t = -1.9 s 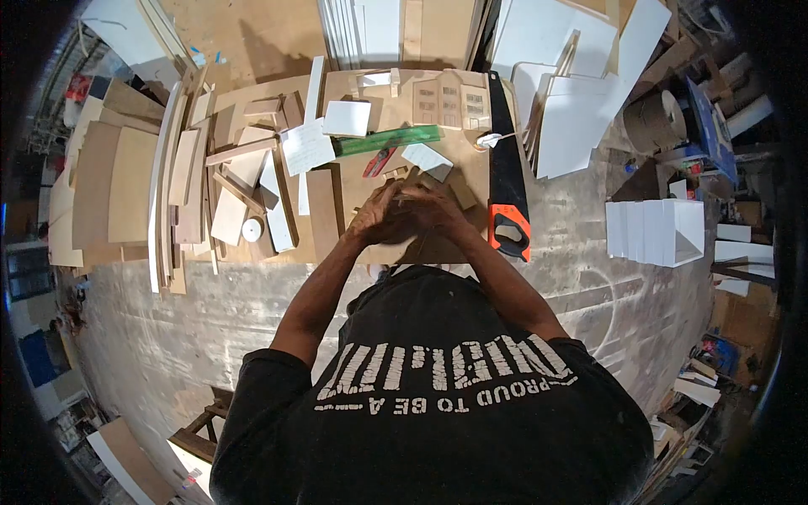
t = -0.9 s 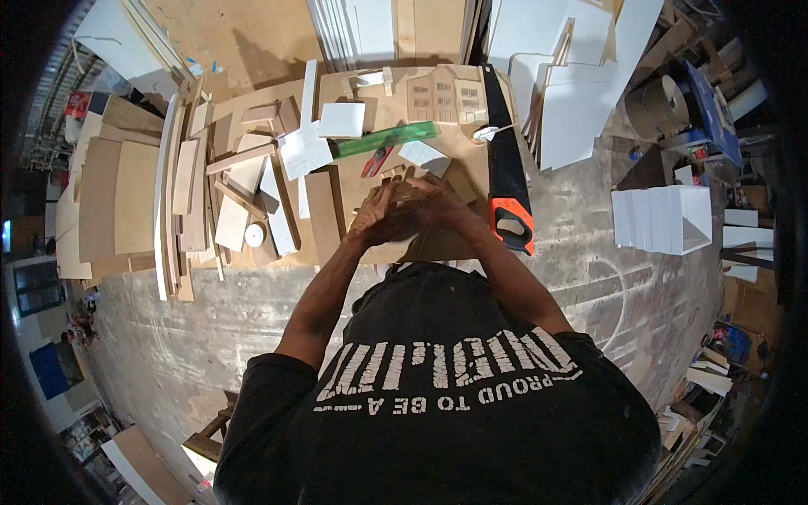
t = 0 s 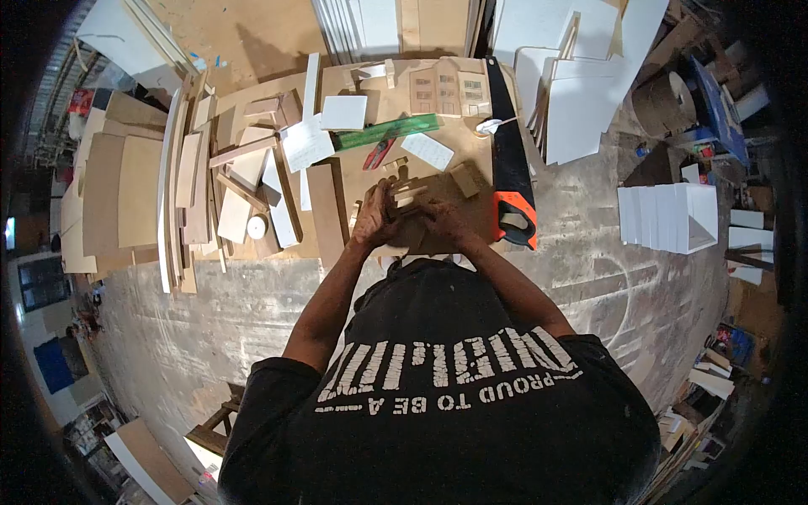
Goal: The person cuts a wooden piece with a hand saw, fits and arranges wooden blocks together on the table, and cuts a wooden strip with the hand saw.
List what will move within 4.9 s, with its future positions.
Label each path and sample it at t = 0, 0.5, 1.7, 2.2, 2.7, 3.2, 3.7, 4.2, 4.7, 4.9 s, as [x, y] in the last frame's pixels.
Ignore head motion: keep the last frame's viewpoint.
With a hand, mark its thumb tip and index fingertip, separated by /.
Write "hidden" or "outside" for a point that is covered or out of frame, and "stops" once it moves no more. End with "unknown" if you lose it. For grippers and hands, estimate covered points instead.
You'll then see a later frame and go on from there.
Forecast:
short wooden slat: [241, 191] [241, 191] [241, 191] [241, 191] [241, 191] [241, 191] [241, 191] [234, 186] [258, 175] [343, 183]
thin wooden stick: [422, 237] hidden [421, 225] [433, 223] [440, 218] [445, 221] [428, 226] [417, 224] [434, 217] [420, 219]
left hand: [403, 212]/[391, 180] [404, 209]/[392, 178] [370, 218]/[355, 196] [359, 223]/[355, 212] [364, 228]/[361, 218] [356, 232]/[352, 220] [300, 212]/[299, 210] [252, 194]/[243, 204] [263, 201]/[265, 198] [327, 218]/[325, 206]
right hand: [422, 219]/[417, 209] [420, 213]/[419, 204] [431, 221]/[423, 205] [451, 214]/[445, 205] [455, 218]/[453, 211] [465, 217]/[458, 207] [450, 217]/[446, 206] [420, 222]/[419, 214] [430, 236]/[432, 228] [428, 224]/[435, 208]

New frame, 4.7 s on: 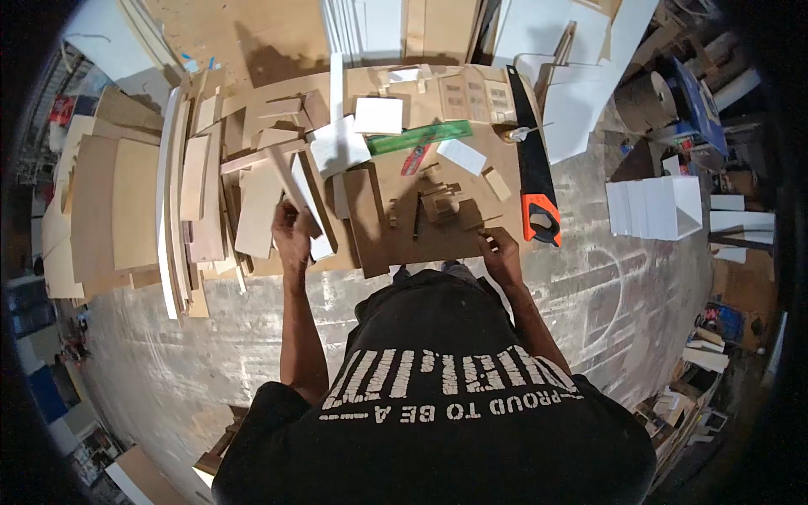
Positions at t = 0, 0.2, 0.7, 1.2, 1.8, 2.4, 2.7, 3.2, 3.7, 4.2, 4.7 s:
long thin wooden strip: hidden hidden hidden hidden hidden hidden [240, 240] [240, 240] [240, 240] [235, 221] [241, 241]
short wooden slat: [288, 181] [393, 189] [484, 218] [447, 226] [324, 189] [268, 190] stops
left hand: [304, 209]/[304, 207] [387, 226]/[384, 213] [459, 251]/[463, 229] [432, 265]/[427, 258] [259, 239]/[249, 220] [234, 269]/[219, 259] [233, 273]/[218, 273] [222, 272]/[208, 251] [181, 268]/[184, 268] [242, 268]/[233, 264] [244, 295]/[251, 292]
right hand: [480, 239]/[481, 232] [489, 228]/[490, 212] [515, 209]/[505, 192] [477, 205]/[466, 196] [348, 195]/[349, 197] [481, 218]/[486, 207] [477, 211]/[489, 201] [450, 206]/[448, 187] [344, 179]/[336, 163] [271, 237]/[264, 228] [259, 249]/[253, 232]

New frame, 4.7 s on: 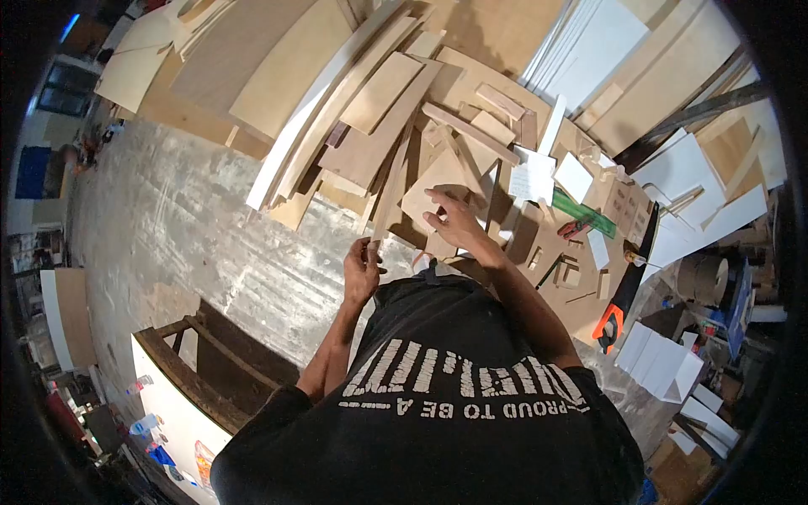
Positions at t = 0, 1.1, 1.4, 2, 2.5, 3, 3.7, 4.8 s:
long thin wooden strip: [391, 187] [472, 239] [528, 310] [549, 286] [561, 272] [569, 282] [567, 287] [592, 264]
small wooden block assembly: [568, 274] [568, 274] [568, 274] [573, 281] [572, 275] [565, 270] [573, 274] [583, 280]
left hand: [376, 244]/[377, 244] [362, 236]/[377, 228] [496, 277]/[495, 282] [571, 286]/[581, 275] [565, 289]/[583, 273] [560, 254]/[562, 249] [563, 260]/[572, 253] [535, 258]/[536, 244]
right hand: [427, 215]/[428, 193] [556, 243]/[555, 239] [576, 334]/[592, 327] [588, 338]/[592, 332] [556, 283]/[560, 280] [569, 288]/[572, 287] [566, 294]/[567, 296] [590, 272]/[587, 271]

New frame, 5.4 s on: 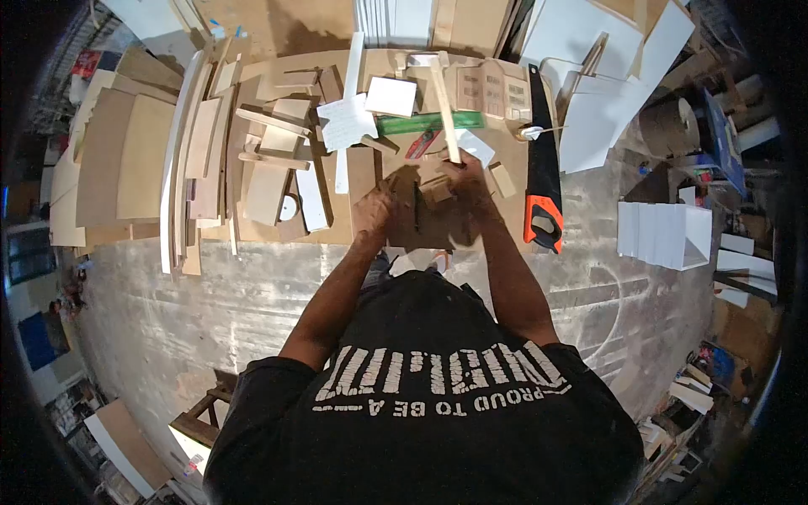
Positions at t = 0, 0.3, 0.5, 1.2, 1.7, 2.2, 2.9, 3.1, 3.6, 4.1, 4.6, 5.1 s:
long thin wooden strip: [454, 151] [476, 166] [478, 172] [494, 180] [521, 202] [485, 197] [500, 226] [495, 239] [495, 240] [482, 242] [484, 236] [488, 233]
small wooden block assembly: [436, 192] [438, 192] [441, 194] [445, 195] [449, 192] [447, 192] [447, 190] [447, 190] [440, 202] [433, 206] [441, 206] [443, 207]
left hand: [393, 206]/[385, 193] [428, 204]/[436, 182] [437, 213]/[451, 190] [437, 209]/[449, 189] [435, 188]/[434, 183] [434, 207]/[432, 192] [427, 208]/[427, 172] [415, 215]/[415, 174] [441, 215]/[451, 194] [408, 209]/[419, 182] [424, 224]/[433, 194] [426, 223]/[435, 193]
right hand: [440, 165]/[441, 159] [465, 178]/[465, 173] [464, 184]/[467, 179] [484, 191]/[484, 184] [505, 215]/[507, 208] [479, 204]/[486, 205] [516, 251]/[516, 240] [511, 252]/[509, 242] [495, 243]/[487, 233] [489, 250]/[484, 234] [488, 244]/[486, 225] [462, 235]/[463, 227]

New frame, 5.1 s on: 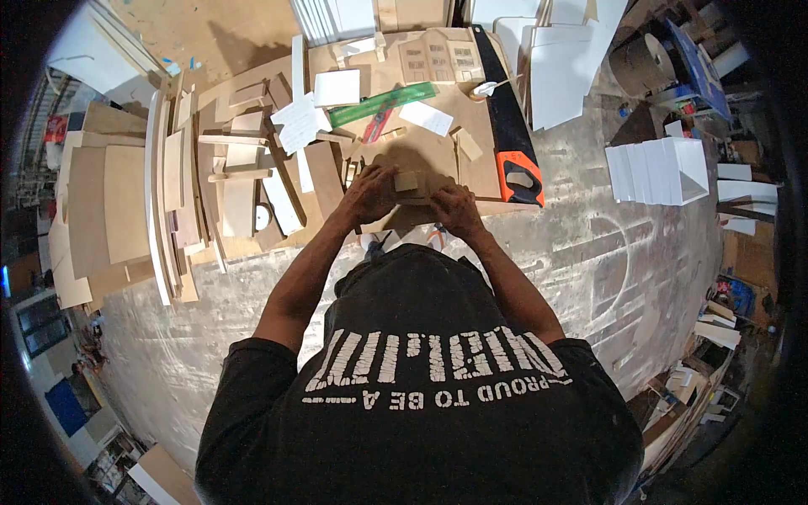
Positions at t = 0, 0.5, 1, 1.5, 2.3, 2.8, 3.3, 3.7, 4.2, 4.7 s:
hand saw with orange handle: [508, 117] [508, 117] [508, 117] [508, 117] [508, 117] [507, 119] [523, 122] [569, 138] [628, 201] [625, 203]
long thin wooden strip: [461, 199] [461, 200] [465, 203] [470, 204] [482, 219] [482, 270] [467, 284] [499, 249] [551, 171] [564, 169]
left hand: [394, 202]/[397, 170] [394, 204]/[397, 171] [395, 204]/[397, 171] [422, 209]/[428, 189] [442, 233]/[436, 224] [436, 279]/[426, 279] [420, 306]/[415, 303] [454, 272]/[445, 269] [517, 182]/[512, 176] [526, 178]/[520, 167]
right hand: [434, 207]/[434, 198] [436, 198]/[436, 193] [433, 202]/[436, 193] [434, 202]/[438, 198] [454, 239]/[449, 225] [510, 203]/[515, 180] [539, 200]/[540, 179] [582, 212]/[582, 189] [625, 247]/[627, 249] [633, 256]/[628, 258]

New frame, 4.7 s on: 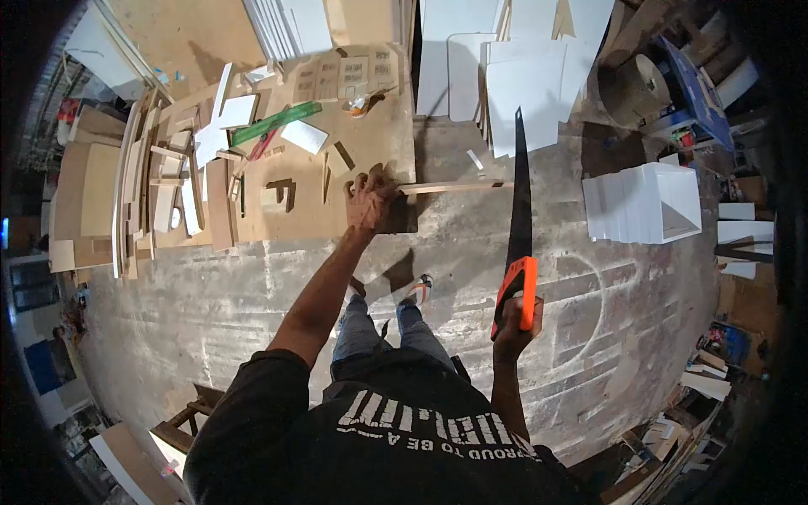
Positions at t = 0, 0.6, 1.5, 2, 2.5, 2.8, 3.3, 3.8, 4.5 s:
hand saw with orange handle: [520, 227] [427, 260] [418, 258] [418, 255] [417, 260] [417, 250] [422, 275] [420, 274] [416, 221]
long thin wooden strip: [451, 187] [464, 213] [465, 208] [463, 201] [461, 204] [461, 203] [467, 208] [465, 205] [467, 201]
left hand: [395, 196]/[393, 184] [409, 206]/[408, 202] [402, 205]/[405, 201] [404, 199]/[407, 195] [401, 203]/[405, 197] [401, 206]/[404, 198] [405, 207]/[408, 205] [405, 208]/[409, 200] [405, 198]/[409, 188]
right hand: [519, 300]/[518, 302] [437, 323]/[443, 312] [408, 317]/[414, 308] [407, 312]/[412, 305] [406, 313]/[411, 312] [405, 306]/[417, 299] [412, 340]/[429, 323] [415, 350]/[429, 328] [405, 279]/[419, 257]

